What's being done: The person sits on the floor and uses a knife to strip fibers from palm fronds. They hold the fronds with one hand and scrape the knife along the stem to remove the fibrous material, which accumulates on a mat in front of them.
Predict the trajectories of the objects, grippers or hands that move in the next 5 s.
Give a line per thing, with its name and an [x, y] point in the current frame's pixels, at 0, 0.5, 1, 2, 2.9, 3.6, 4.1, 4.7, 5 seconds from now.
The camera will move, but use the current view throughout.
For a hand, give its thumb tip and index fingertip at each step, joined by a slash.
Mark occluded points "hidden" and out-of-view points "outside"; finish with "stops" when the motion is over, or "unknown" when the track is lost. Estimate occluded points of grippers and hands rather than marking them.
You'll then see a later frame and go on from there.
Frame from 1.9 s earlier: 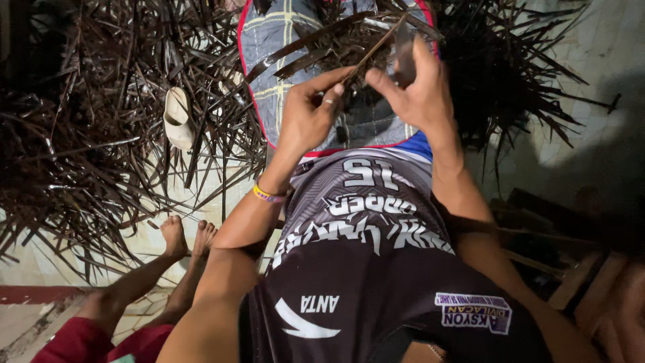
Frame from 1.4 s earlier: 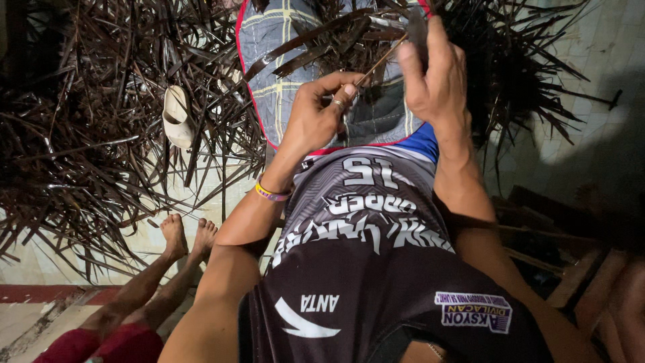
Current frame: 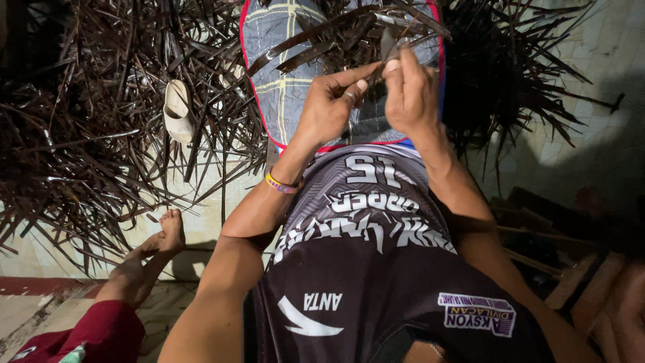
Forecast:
knife with black handle: [391, 54] [369, 65] [403, 39] [376, 53] [372, 62] [429, 53] [401, 45] [387, 62] [373, 78]
thin palm frond stem: [383, 63] [387, 45] [381, 59] [381, 31] [382, 39] [399, 54] [384, 57] [381, 60] [381, 49]
left hand: [365, 82]/[378, 64] [365, 74]/[377, 69] [363, 83]/[377, 59] [353, 77]/[364, 56] [357, 80]/[370, 50] [357, 94]/[376, 70] [369, 80]/[380, 60] [367, 81]/[372, 63] [360, 79]/[372, 65]
right hand: [392, 61]/[390, 66] [373, 76]/[369, 78] [407, 46]/[406, 52] [377, 68]/[376, 62] [376, 72]/[374, 71] [427, 34]/[421, 20] [404, 56]/[401, 55] [392, 75]/[391, 73] [382, 85]/[381, 85]

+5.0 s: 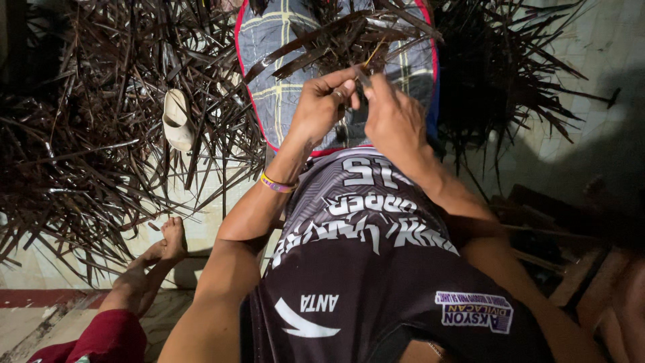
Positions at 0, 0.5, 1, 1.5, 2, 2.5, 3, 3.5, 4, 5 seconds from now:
knife with black handle: [366, 83] [369, 78] [384, 65] [415, 44] [413, 48] [377, 65] [393, 52] [370, 69] [368, 78] [407, 109]
thin palm frond stem: [373, 54] [377, 42] [366, 65] [373, 69] [384, 64] [367, 73] [371, 74] [369, 65] [363, 53] [350, 26]
left hand: [354, 84]/[364, 70] [353, 86]/[363, 65] [354, 90]/[362, 71] [349, 99]/[361, 80] [365, 88]/[374, 77] [355, 82]/[366, 71] [356, 87]/[365, 72] [355, 87]/[364, 73] [355, 85]/[368, 80] [382, 75]/[385, 59]
right hand: [375, 89]/[374, 89] [376, 87]/[374, 86] [389, 80]/[386, 81] [414, 51]/[422, 8] [405, 51]/[402, 41] [384, 77]/[382, 70] [395, 65]/[393, 63] [382, 80]/[379, 86] [362, 93]/[372, 89] [381, 78]/[381, 91]

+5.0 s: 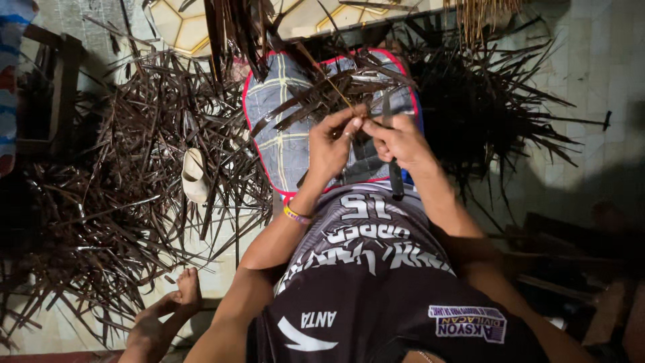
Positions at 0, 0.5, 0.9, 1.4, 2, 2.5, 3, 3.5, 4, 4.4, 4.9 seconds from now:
knife with black handle: [391, 146] [363, 125] [356, 124] [368, 108] [373, 138] [377, 144] [410, 128] [463, 74] [449, 79] [407, 137] [391, 138]
thin palm frond stem: [331, 85] [346, 93] [354, 91] [357, 96] [335, 78] [324, 61] hidden hidden hidden hidden hidden
left hand: [362, 120]/[363, 107] [344, 119]/[348, 102] [346, 127]/[349, 111] [345, 129]/[347, 116] [345, 119]/[341, 105] [345, 111]/[349, 109] [335, 113]/[340, 117] [323, 120]/[322, 119] [309, 113]/[304, 112] [281, 83]/[275, 78] [285, 43]/[272, 33]
right hand: [365, 122]/[366, 133] [370, 129]/[363, 122] [369, 125]/[361, 116] [373, 120]/[367, 107] [354, 148]/[360, 142] [362, 155]/[364, 157] [394, 130]/[395, 132] [457, 74]/[460, 83] [424, 81]/[430, 88] [385, 135]/[383, 132] [371, 141]/[371, 143]

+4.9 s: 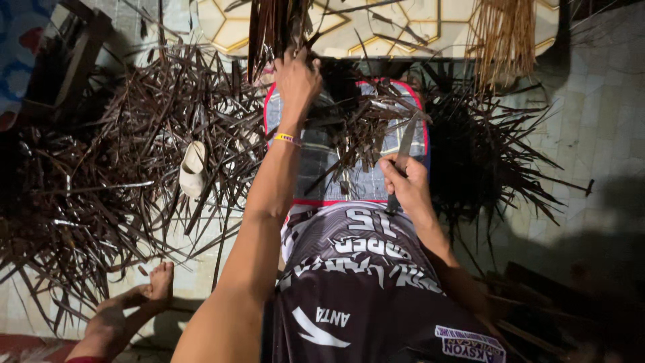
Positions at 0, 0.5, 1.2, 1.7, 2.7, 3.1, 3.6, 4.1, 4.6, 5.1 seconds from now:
knife with black handle: [402, 161] [400, 160] [401, 154] [395, 153] [367, 144] [365, 148] [382, 139] [364, 143] [390, 145] [369, 139]
dark brown palm frond: hidden [308, 29] [383, 85] [378, 87] [388, 106] [402, 112] [397, 109] [405, 110] [399, 111] [394, 106]
left hand: [316, 58]/[305, 47] [304, 72]/[303, 50] [383, 133]/[394, 121] [355, 129]/[364, 128] [360, 141]/[363, 148] [356, 148]/[362, 158] [351, 155]/[354, 167] [353, 144]/[359, 150] [349, 153]/[355, 156] [353, 138]/[359, 141]
right hand: [383, 161]/[382, 163] [382, 161]/[381, 163] [393, 155]/[389, 157] [399, 149]/[383, 146] [369, 149]/[369, 134] [366, 156]/[363, 139] [382, 146]/[386, 132] [367, 149]/[363, 135] [385, 138]/[388, 131] [368, 139]/[366, 137]

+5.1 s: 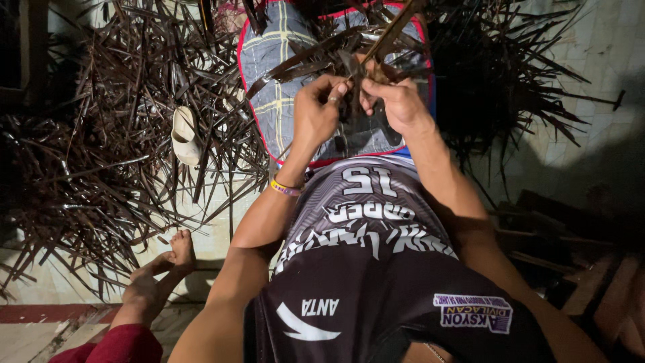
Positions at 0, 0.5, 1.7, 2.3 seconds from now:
knife with black handle: [363, 83] [377, 81] [361, 79] [383, 90]
dark brown palm frond: [389, 36] [383, 44] [379, 38] [371, 56]
left hand: [343, 86]/[350, 88] [328, 92]/[331, 98] [338, 76]/[344, 82] [305, 104]/[309, 110]
right hand: [361, 83]/[359, 81] [379, 84]/[372, 76] [364, 80]/[375, 77] [382, 66]/[392, 62]

